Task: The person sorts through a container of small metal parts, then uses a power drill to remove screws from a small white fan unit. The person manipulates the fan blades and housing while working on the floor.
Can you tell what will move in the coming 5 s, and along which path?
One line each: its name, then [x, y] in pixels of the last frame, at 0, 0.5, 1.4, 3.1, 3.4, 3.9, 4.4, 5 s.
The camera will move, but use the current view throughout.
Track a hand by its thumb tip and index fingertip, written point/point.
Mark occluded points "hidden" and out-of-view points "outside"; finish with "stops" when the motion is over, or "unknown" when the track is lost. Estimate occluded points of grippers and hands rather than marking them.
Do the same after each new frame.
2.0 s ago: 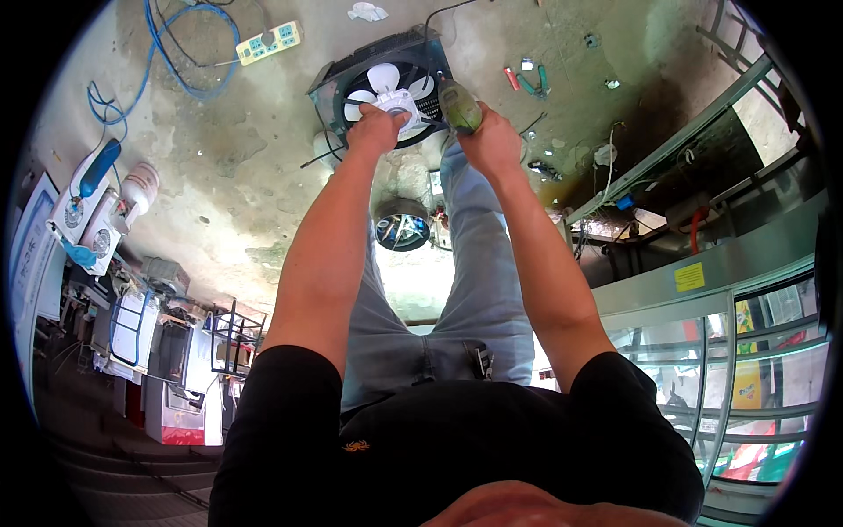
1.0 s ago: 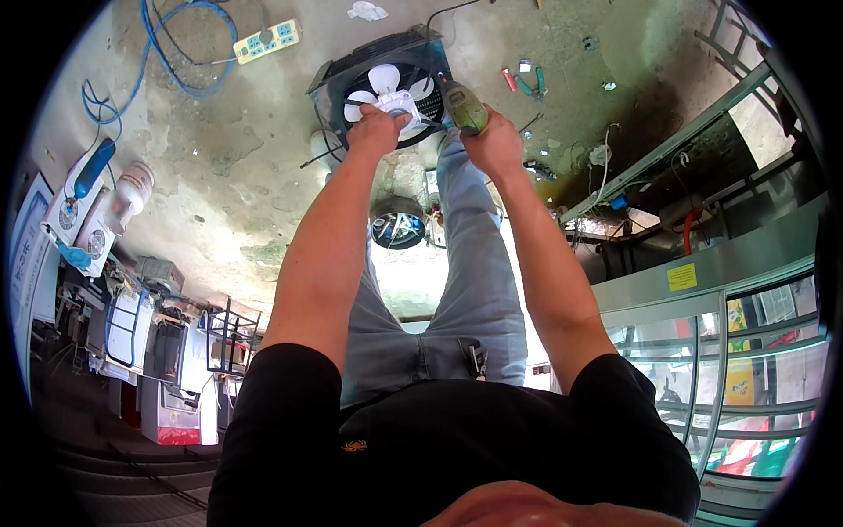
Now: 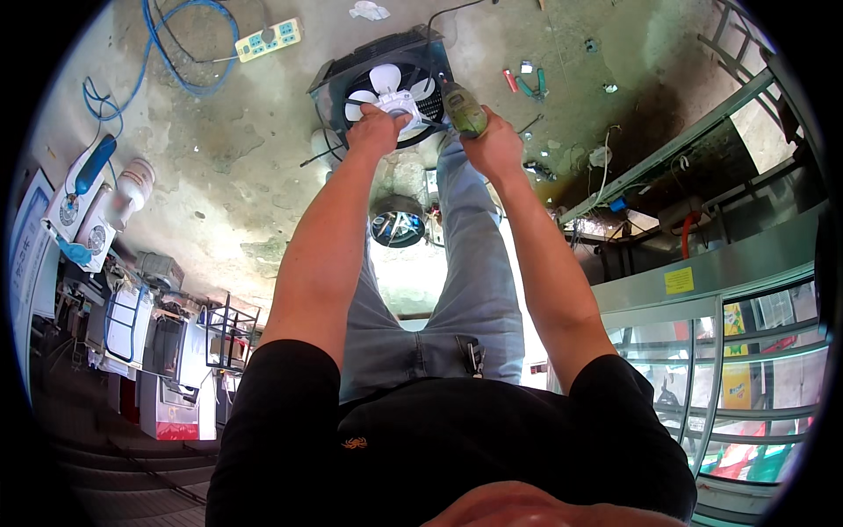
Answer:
green cordless power drill: [464, 111] [462, 111] [467, 102] [465, 222] [440, 222] [426, 219] [427, 215] [385, 183]
handful of small metal screws: hidden hidden hidden [366, 191] [340, 194] hidden hidden hidden
left hand: [409, 116]/[368, 117] [408, 116]/[368, 117] [409, 117]/[369, 115] [358, 191]/[372, 174] [332, 191]/[348, 176] [328, 185]/[338, 176] [331, 183]/[345, 180] [340, 124]/[353, 122]
right hand: [467, 131]/[474, 116] [465, 132]/[473, 116] [474, 122]/[478, 106] [457, 249]/[454, 229] [434, 252]/[431, 234] [422, 248]/[412, 232] [424, 247]/[414, 227] [398, 203]/[388, 169]

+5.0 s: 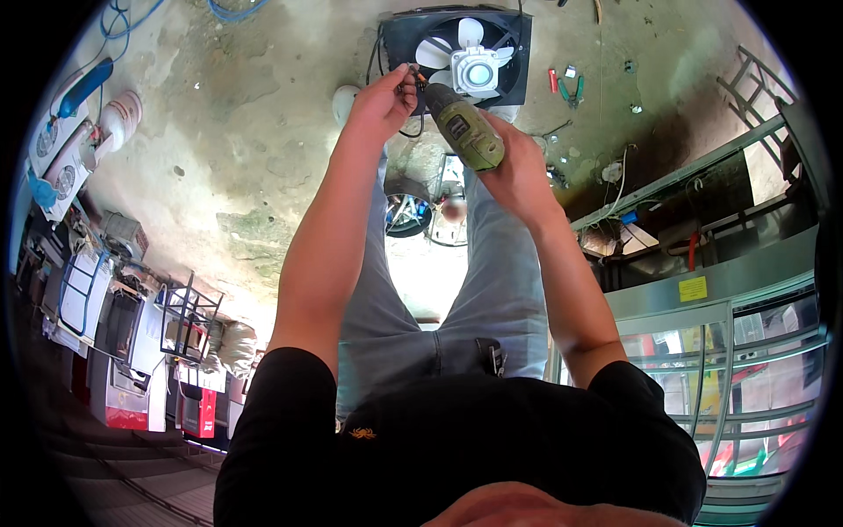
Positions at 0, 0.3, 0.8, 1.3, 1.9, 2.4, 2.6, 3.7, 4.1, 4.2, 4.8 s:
green cordless power drill: [464, 129] [440, 100] [439, 94] [439, 92] [438, 94] [441, 89] [442, 89] [434, 82] [422, 83] [418, 82] [428, 78]
left hand: [402, 65]/[415, 68] [407, 54]/[407, 54] [408, 55]/[409, 53] [413, 55]/[410, 52] [416, 61]/[411, 59] [418, 59]/[412, 56] [418, 58]/[411, 54] [425, 89]/[412, 82] [421, 85]/[416, 95] [419, 82]/[415, 94] [420, 101]/[397, 100]
right hand: [474, 155]/[472, 114] [456, 124]/[454, 90] [452, 115]/[452, 83] [452, 114]/[452, 81] [452, 118]/[452, 84] [452, 112]/[452, 78] [453, 112]/[454, 78] [450, 100]/[452, 82] [445, 99]/[443, 82] [443, 99]/[440, 82] [448, 98]/[447, 77]

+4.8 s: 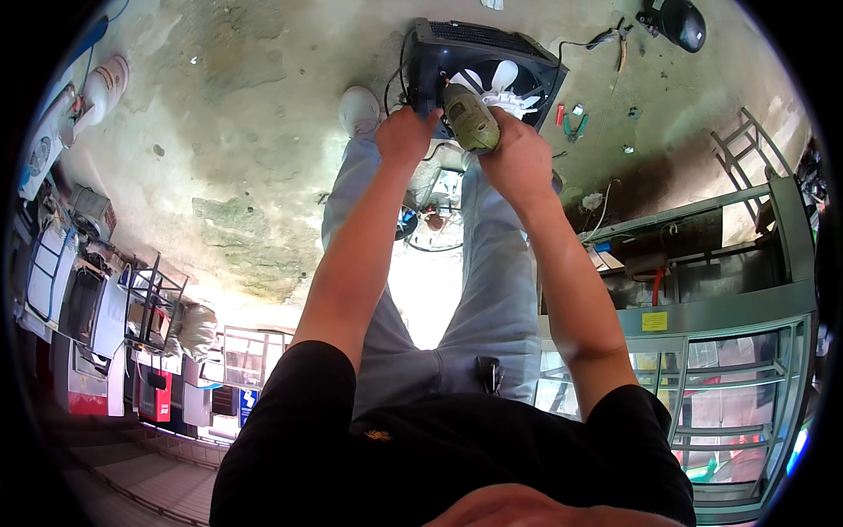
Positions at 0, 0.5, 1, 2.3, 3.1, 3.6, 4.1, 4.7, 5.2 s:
green cordless power drill: [469, 116] [471, 121] [471, 121] [461, 126] [462, 127] [462, 127] [462, 123] [465, 120] [568, 204]
left hand: [439, 123]/[414, 116] [444, 111]/[421, 96] stops
right hand: [485, 141]/[487, 119] [484, 145]/[485, 124] [486, 147]/[487, 118] [477, 149]/[482, 129] [474, 153]/[479, 132] [471, 152]/[478, 129] [471, 150]/[478, 127] [490, 141]/[485, 113] [545, 225]/[551, 207]

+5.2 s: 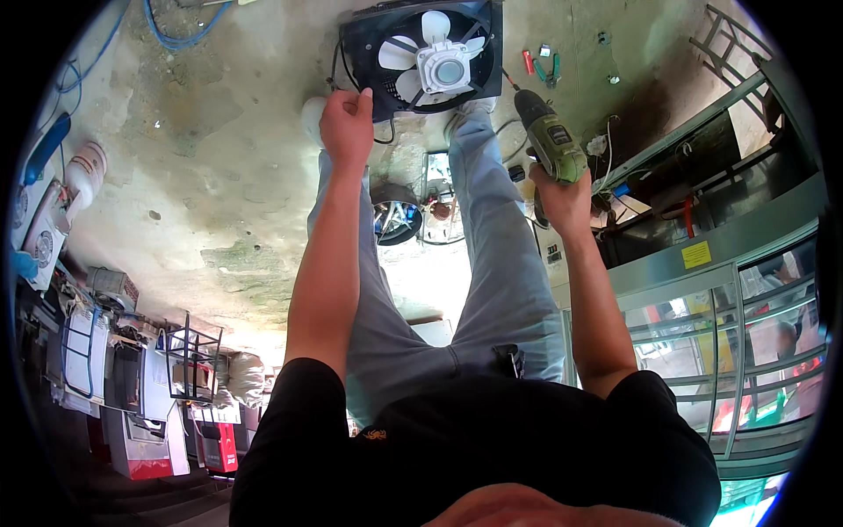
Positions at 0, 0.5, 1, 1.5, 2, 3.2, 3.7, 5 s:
green cordless power drill: [552, 138] [556, 170] [553, 173] [567, 193] [563, 196] [575, 186] [548, 180] [501, 120]
fan unit with white blades and black housing: [427, 55] [407, 56] [406, 58] [432, 58] [432, 58] [432, 58] [432, 58] [421, 55]
left hand: [381, 92]/[355, 97] [384, 40]/[384, 69] [374, 44]/[374, 67] [490, 104]/[501, 93] [497, 103]/[499, 98] [497, 123]/[496, 134] [487, 95]/[495, 109] [452, 77]/[447, 88]
right hand: [534, 169]/[536, 148] [542, 193]/[543, 178] [540, 197]/[544, 180] [554, 214]/[556, 198] [550, 220]/[552, 203] [566, 214]/[559, 187] [547, 201]/[548, 170] [513, 144]/[515, 127]

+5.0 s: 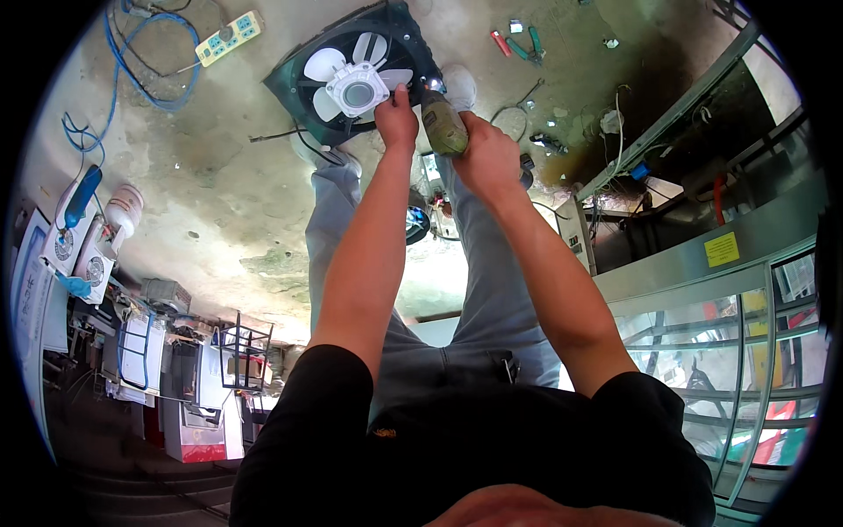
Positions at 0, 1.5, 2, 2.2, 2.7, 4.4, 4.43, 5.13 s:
green cordless power drill: [443, 123] [448, 122] [453, 123] [468, 140] [475, 200] [417, 225] [418, 223] [390, 215]
left hand: [401, 85]/[405, 94] [406, 87]/[414, 95] [407, 84]/[415, 92] [406, 87]/[411, 94] [343, 168]/[357, 145] [341, 173]/[343, 157] [340, 173]/[343, 157] [329, 173]/[339, 166]
right hand: [460, 145]/[461, 126] [464, 141]/[466, 122] [486, 134]/[471, 110] [492, 156]/[480, 123] [473, 234]/[468, 213] [432, 241]/[411, 204] [432, 241]/[412, 204] [403, 231]/[388, 196]

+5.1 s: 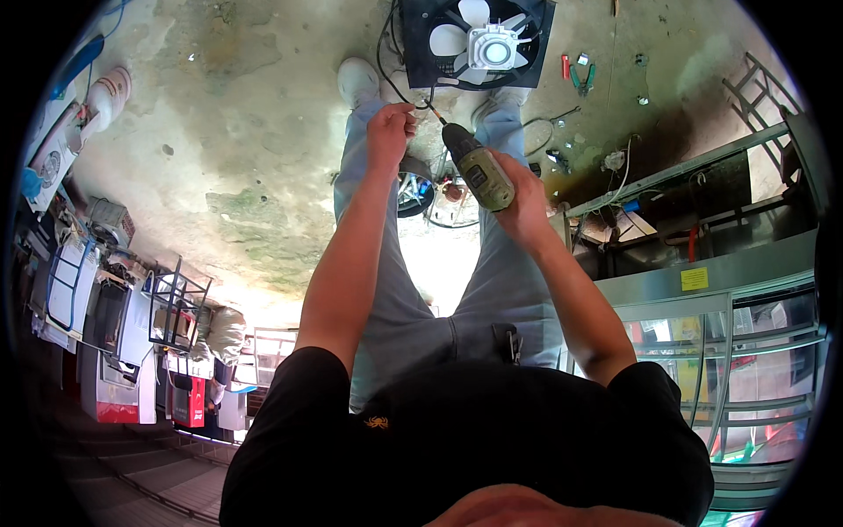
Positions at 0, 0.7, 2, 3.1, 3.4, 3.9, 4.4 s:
green cordless power drill: [479, 170] [442, 112] [441, 112] [429, 116] [423, 124] [465, 177] [460, 138]
left hand: [401, 112]/[414, 109] [426, 75]/[432, 83] [427, 74]/[431, 84] [418, 61]/[422, 70] [410, 62]/[416, 70] [439, 107]/[445, 115] [441, 100]/[453, 98]
right hand: [484, 190]/[488, 153] [450, 137]/[457, 108] [450, 135]/[456, 109] [449, 141]/[451, 111] [443, 145]/[446, 118] [479, 196]/[483, 164] [470, 159]/[475, 126]

